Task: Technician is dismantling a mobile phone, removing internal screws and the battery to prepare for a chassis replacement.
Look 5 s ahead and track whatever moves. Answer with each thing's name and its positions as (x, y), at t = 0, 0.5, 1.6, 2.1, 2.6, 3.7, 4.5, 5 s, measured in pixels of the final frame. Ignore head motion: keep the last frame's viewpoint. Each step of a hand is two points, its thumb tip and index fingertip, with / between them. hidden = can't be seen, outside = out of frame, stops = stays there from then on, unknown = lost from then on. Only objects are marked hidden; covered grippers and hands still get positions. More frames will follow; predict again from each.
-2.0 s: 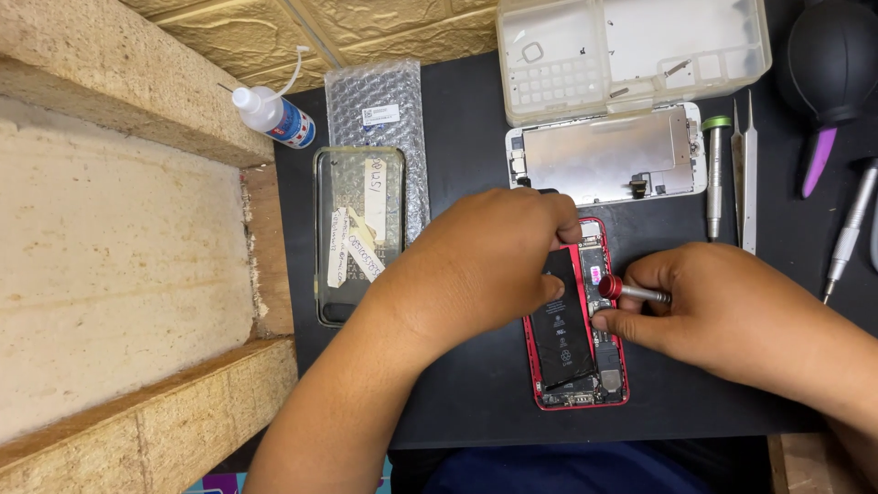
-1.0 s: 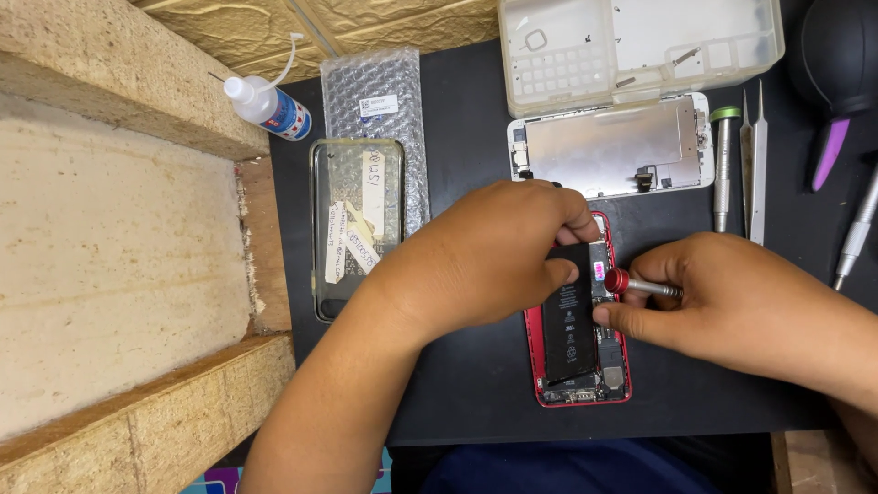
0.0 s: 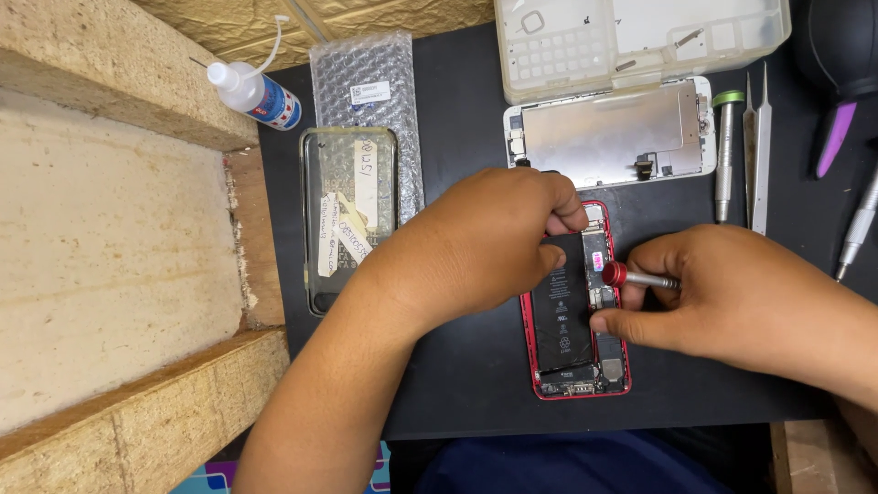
red-capped screwdriver: (658, 281) (656, 291) (644, 296) (655, 292) stops
left hand: (546, 254)/(575, 232) (541, 249)/(573, 233) (545, 246)/(576, 227) (540, 249)/(573, 230) (540, 248)/(568, 231) (538, 252)/(566, 232) (526, 329)/(592, 226) (526, 318)/(595, 230)
right hand: (600, 327)/(662, 325) (597, 323)/(655, 328) (601, 350)/(636, 314) (605, 311)/(645, 331) (602, 311)/(633, 326) (601, 307)/(640, 321) (601, 308)/(648, 321) (602, 307)/(653, 322)

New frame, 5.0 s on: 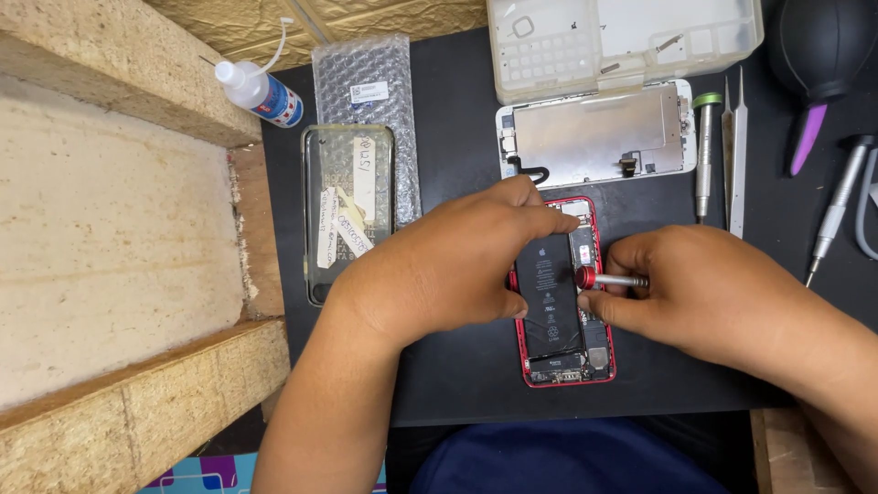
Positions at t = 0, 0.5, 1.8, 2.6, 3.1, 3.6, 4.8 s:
left hand: (513, 309)/(578, 226) (506, 302)/(580, 229) (516, 309)/(549, 234) (520, 308)/(551, 235) (518, 306)/(542, 244) (517, 252)/(491, 240) (506, 202)/(500, 206)
right hand: (587, 301)/(635, 314) (584, 300)/(633, 317) (583, 301)/(635, 314) (575, 308)/(648, 313) (574, 309)/(640, 314) (573, 308)/(621, 310) (575, 293)/(658, 303)

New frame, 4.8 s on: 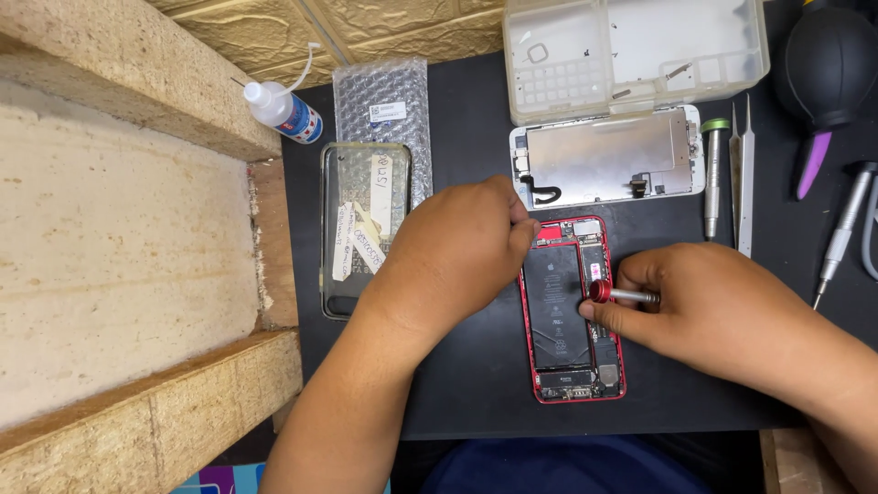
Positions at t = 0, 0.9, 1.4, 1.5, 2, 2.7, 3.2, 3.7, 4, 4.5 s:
black phone battery: (557, 307) (566, 313) (603, 278) (605, 281) (568, 300) (575, 298) stops
red phone chassis: (572, 310) (578, 316) (606, 264) (608, 270) (575, 290) (581, 287) stops
red-capped screwdriver: (645, 296) (651, 289) (655, 252) (650, 247) (601, 297) (611, 285) (701, 201) (711, 194) (695, 198) (732, 170)
left hand: (520, 220)/(513, 223) (543, 228)/(549, 248) (542, 216)/(549, 216) (532, 234)/(546, 233) (528, 173)/(510, 128) (555, 221)/(507, 148) (553, 221)/(507, 145) (551, 222)/(512, 148) (544, 232)/(504, 151) (542, 230)/(520, 140)
right hand: (585, 310)/(667, 321) (594, 311)/(655, 330) (598, 337)/(649, 247) (600, 333)/(641, 256) (597, 339)/(631, 311) (606, 330)/(647, 307) (668, 226)/(718, 247) (672, 217)/(733, 237) (665, 225)/(720, 240) (681, 203)/(736, 222)

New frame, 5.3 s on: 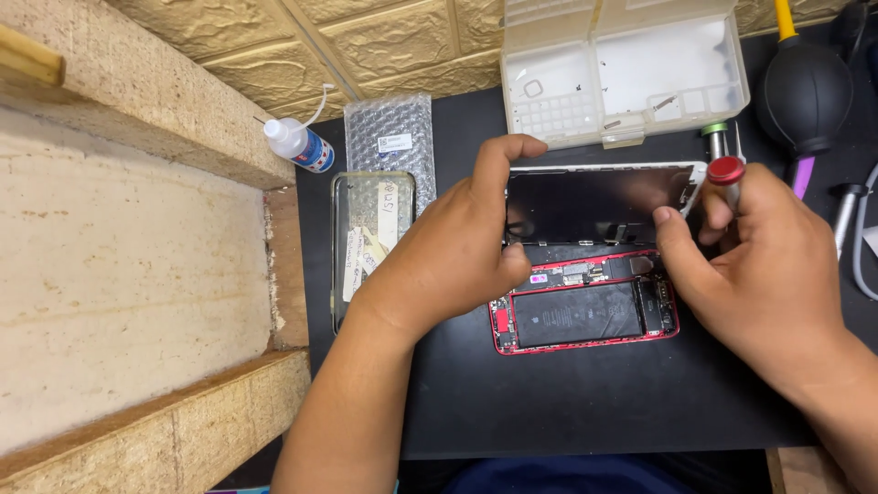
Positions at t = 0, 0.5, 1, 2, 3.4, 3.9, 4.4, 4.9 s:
red-capped screwdriver: (733, 196) (841, 216) (862, 214) (776, 179) (789, 247) stops
white phone display assembly: (604, 204) (652, 201) (684, 198) (530, 152) (532, 187) (346, 227) (367, 244) (510, 180)
blue-capped screwdriver: hidden hidden hidden hidden hidden (685, 175) (660, 167) (732, 72)
left hand: (505, 256)/(537, 157) (528, 243)/(558, 127) (509, 275)/(523, 269) (514, 136)/(494, 101) (531, 167)/(515, 145) (332, 213)/(319, 182) (351, 231)/(332, 203) (512, 174)/(490, 141)
right hand: (670, 216)/(727, 233) (708, 201)/(798, 233) (741, 190)/(826, 229) (769, 186)/(778, 227) unknown

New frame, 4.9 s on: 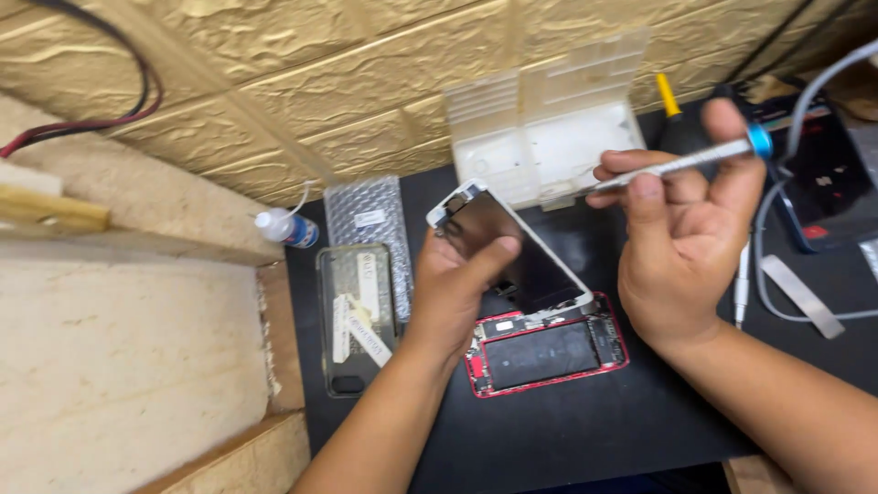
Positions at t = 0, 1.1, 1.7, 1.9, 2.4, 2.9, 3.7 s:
white phone display assembly: (510, 250) (542, 253) stops
blue-capped screwdriver: (672, 166) (673, 198) (669, 201) (669, 199) (660, 193) stops
left hand: (511, 241)/(492, 214) (556, 243)/(529, 212) (558, 243)/(538, 212) (558, 242)/(539, 214) (559, 240)/(537, 209) (559, 240)/(536, 207) (559, 241)/(530, 205)
right hand: (638, 178)/(710, 125) (656, 190)/(767, 157) (644, 193)/(749, 156) (639, 192)/(741, 156) (638, 192)/(729, 144) (643, 204)/(729, 144) (636, 190)/(724, 141)

